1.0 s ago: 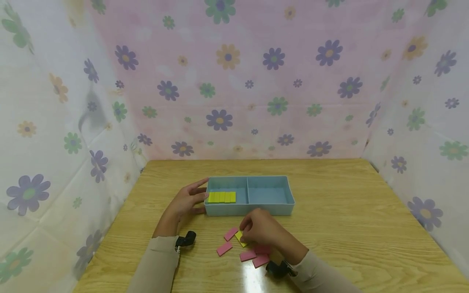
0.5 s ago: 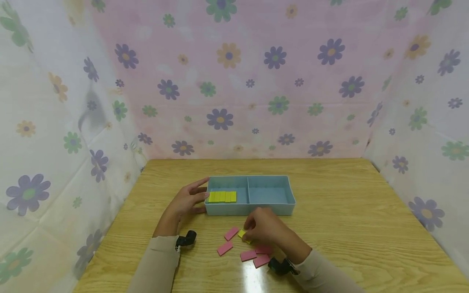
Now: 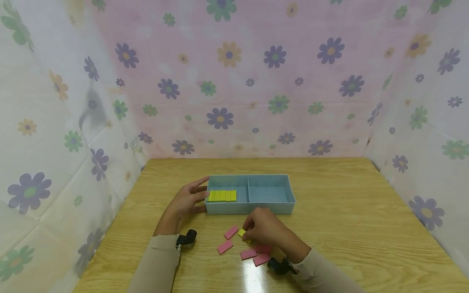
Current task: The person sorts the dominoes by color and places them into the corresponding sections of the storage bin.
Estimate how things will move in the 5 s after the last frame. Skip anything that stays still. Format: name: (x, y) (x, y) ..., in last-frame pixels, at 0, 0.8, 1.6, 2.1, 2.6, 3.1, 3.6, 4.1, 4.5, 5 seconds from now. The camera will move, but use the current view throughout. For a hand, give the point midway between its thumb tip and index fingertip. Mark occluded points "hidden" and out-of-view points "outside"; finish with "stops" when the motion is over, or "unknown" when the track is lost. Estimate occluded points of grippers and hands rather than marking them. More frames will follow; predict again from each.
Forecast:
yellow domino: (244, 235) (244, 231) (240, 214) (239, 202) (242, 194) (243, 187) (242, 187) (243, 187) (241, 197) (241, 197)
right hand: (247, 237) (246, 231) (242, 214) (243, 200) (247, 192) (248, 185) (246, 185) (246, 185) (246, 185) (243, 175)

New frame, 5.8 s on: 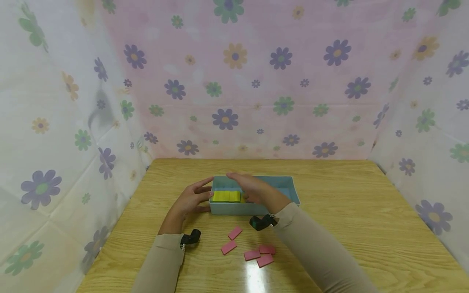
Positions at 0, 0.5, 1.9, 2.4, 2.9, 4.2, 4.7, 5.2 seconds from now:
left hand: (217, 186) (217, 186) (217, 186) (217, 186) (217, 185) (241, 228) (243, 231) (243, 234)

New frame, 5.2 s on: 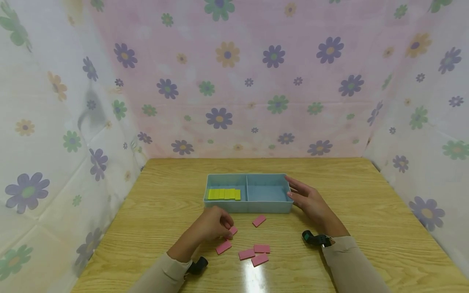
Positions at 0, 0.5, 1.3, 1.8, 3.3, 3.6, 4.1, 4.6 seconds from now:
pink domino: (232, 232) (232, 233) (243, 222) (251, 206) (278, 186) (279, 182) (279, 186) (281, 189)
left hand: (237, 234) (238, 231) (249, 219) (256, 204) (283, 185) (285, 180) (284, 184) (284, 185)

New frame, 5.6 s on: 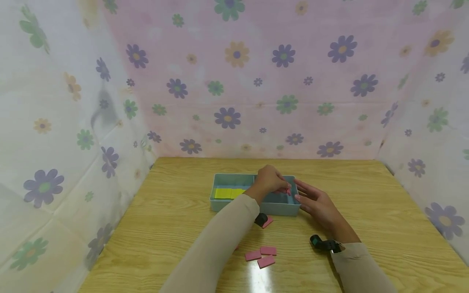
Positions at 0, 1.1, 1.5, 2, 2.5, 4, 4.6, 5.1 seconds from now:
left hand: (294, 187) (296, 179) (298, 177) (297, 177) (296, 173) (277, 220) (277, 225) (276, 231)

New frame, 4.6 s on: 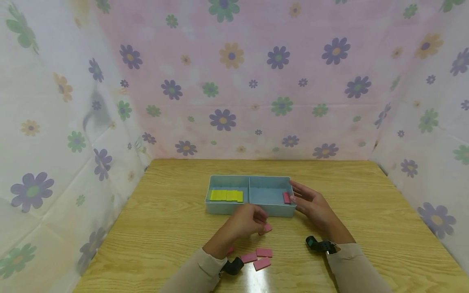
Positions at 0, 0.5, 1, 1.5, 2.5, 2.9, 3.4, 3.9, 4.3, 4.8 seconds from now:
pink domino: (265, 230) (266, 230) (266, 232) (268, 232) (275, 215) (277, 208) (278, 197) (277, 191) (278, 189) (280, 188)
left hand: (273, 226) (272, 232) (273, 234) (274, 234) (281, 214) (282, 205) (283, 196) (282, 189) (284, 186) (285, 184)

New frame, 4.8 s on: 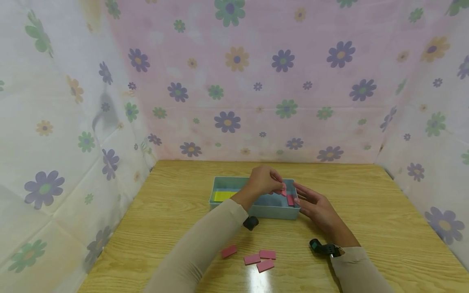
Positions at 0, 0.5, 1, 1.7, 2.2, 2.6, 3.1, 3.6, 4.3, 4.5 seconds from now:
pink domino: (284, 190) (282, 192) (282, 194) (280, 195) (281, 195) (281, 200) (281, 201) (279, 201) (282, 201) (283, 201)

